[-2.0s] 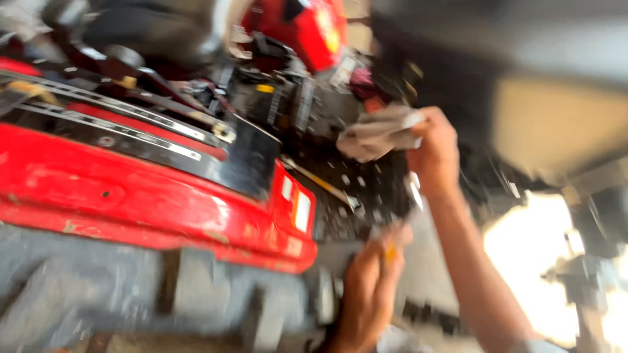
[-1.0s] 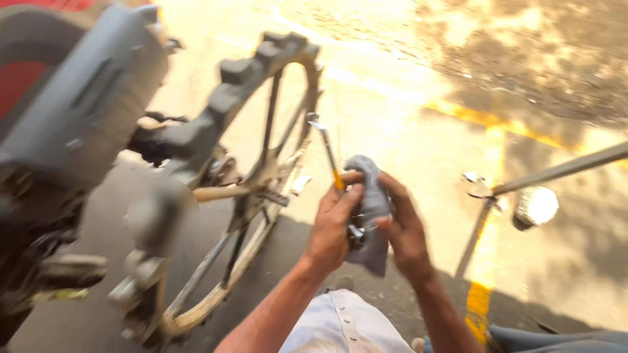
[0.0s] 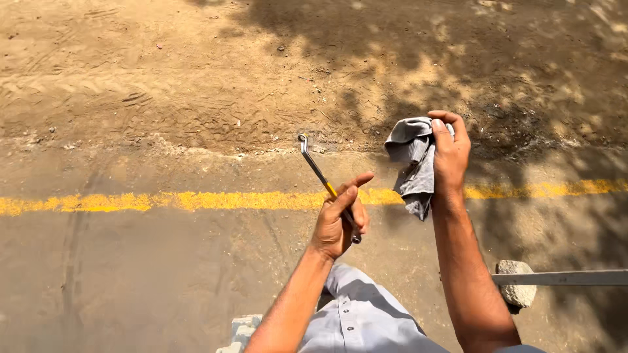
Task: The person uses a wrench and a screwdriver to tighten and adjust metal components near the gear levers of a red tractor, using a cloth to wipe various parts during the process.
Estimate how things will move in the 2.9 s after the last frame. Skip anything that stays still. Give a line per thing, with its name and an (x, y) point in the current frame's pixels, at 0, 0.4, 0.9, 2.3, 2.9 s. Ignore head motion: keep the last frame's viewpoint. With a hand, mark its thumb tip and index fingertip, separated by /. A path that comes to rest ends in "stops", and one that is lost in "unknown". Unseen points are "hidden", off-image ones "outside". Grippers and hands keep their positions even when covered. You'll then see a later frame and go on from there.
ring wrench with yellow band: (331, 189) (158, 115) outside outside hidden
grey cloth rag: (414, 162) (153, 90) (47, 76) outside hidden
left hand: (351, 187)/(370, 177) (181, 116)/(184, 105) outside/(5, 68) outside unknown
right hand: (433, 122)/(428, 116) (152, 64)/(145, 61) outside/(8, 77) outside outside

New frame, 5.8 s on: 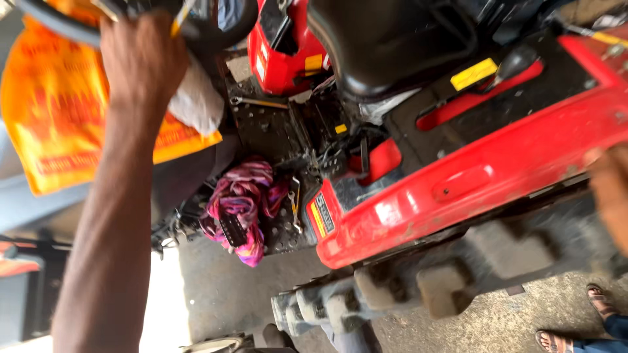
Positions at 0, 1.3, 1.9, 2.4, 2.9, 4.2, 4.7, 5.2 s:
ring wrench with yellow band: (177, 26) hidden hidden (220, 87) outside outside outside outside
grey cloth rag: (196, 100) (230, 209) hidden hidden (375, 21) (364, 37) stops
left hand: (169, 25)/(166, 27) (160, 131)/(175, 125) (199, 127)/(208, 129) (209, 83)/(209, 92) outside outside outside outside

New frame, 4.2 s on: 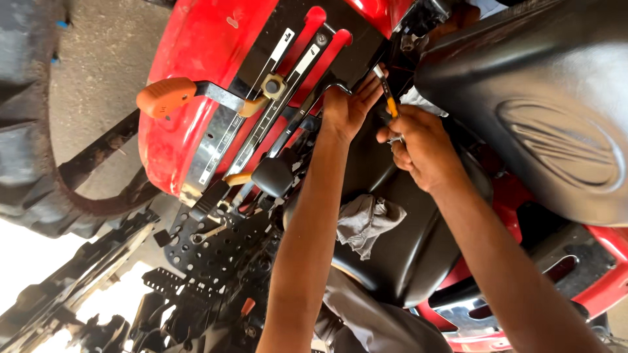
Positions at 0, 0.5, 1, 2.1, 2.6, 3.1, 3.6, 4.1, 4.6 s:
ring wrench with yellow band: (391, 106) (389, 87) (389, 89) (371, 114) (390, 96) (395, 87) (379, 93) (357, 123) (384, 91)
left hand: (342, 72)/(368, 67) (336, 72)/(360, 68) (338, 73)/(359, 67) (344, 69)/(366, 64) (341, 72)/(364, 67) (335, 75)/(356, 69) (331, 74)/(352, 68) (339, 69)/(362, 64) (350, 72)/(365, 67)
right hand: (396, 125)/(390, 118) (399, 89)/(390, 100) (401, 93)/(388, 98) (360, 136)/(366, 128) (387, 125)/(381, 117) (412, 102)/(402, 97) (396, 114)/(389, 95) (346, 161)/(346, 156) (404, 105)/(394, 97)

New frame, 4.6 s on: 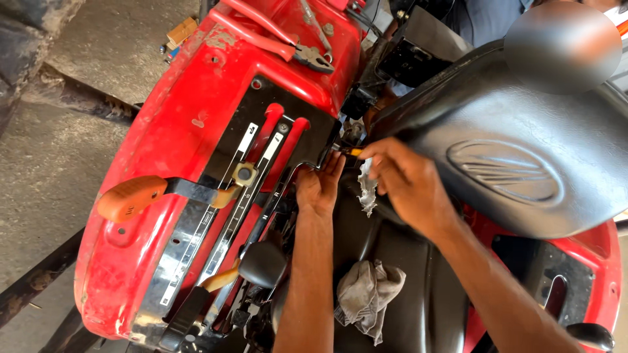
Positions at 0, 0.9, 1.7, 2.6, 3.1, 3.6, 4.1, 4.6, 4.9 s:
ring wrench with yellow band: (356, 152) (344, 182) (336, 179) (364, 140) (362, 151) (342, 183) (347, 184) (364, 149) (334, 185)
left hand: (309, 154)/(321, 147) (305, 151)/(322, 144) (343, 211)/(332, 183) (404, 136)/(391, 120) (384, 157)/(389, 135) (353, 229)/(357, 212) (375, 227)/(363, 216) (387, 166)/(392, 147) (335, 251)/(340, 229)
right hand: (377, 160)/(366, 156) (348, 225)/(338, 211) (333, 146)/(330, 147) (344, 146)/(341, 141) (339, 165)/(337, 148) (342, 153)/(334, 146) (340, 146)/(337, 148) (339, 164)/(336, 148) (336, 155)/(333, 149)

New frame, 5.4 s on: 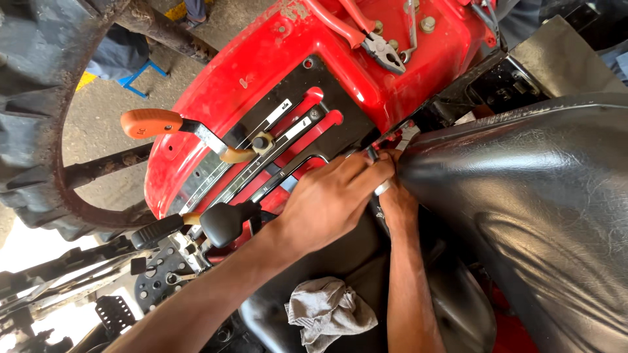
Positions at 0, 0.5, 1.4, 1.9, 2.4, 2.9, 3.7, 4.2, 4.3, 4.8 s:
ring wrench with yellow band: (377, 171) (358, 188) (379, 175) (366, 186) (368, 184) (373, 175) (345, 193) (396, 156) (389, 169) (369, 186)
left hand: (366, 189)/(385, 170) (339, 225)/(351, 207) (370, 205)/(383, 187) (340, 233)/(360, 217) (357, 219)/(368, 203) (359, 206)/(371, 191) (312, 243)/(327, 228) (386, 173)/(398, 153) (377, 192)/(387, 179) (349, 229)/(361, 216)

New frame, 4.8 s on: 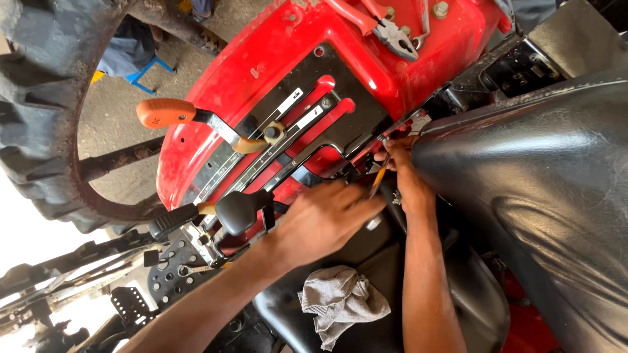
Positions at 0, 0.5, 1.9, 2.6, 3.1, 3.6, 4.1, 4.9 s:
ring wrench with yellow band: (380, 176) (422, 135) (358, 189) (425, 138) (389, 168) (393, 169) (352, 189) (395, 156)
left hand: (361, 219)/(374, 206) (412, 147)/(423, 129) (330, 239)/(343, 225) (402, 149)/(436, 122) (387, 183)/(404, 162) (366, 172)/(375, 152) (351, 165)/(362, 160) (358, 139)/(373, 132)
right hand: (393, 143)/(394, 144) (398, 144)/(404, 136) (383, 147)/(387, 145) (400, 147)/(405, 137) (385, 153)/(389, 144) (383, 151)/(390, 140) (343, 220)/(335, 208) (400, 168)/(400, 165)

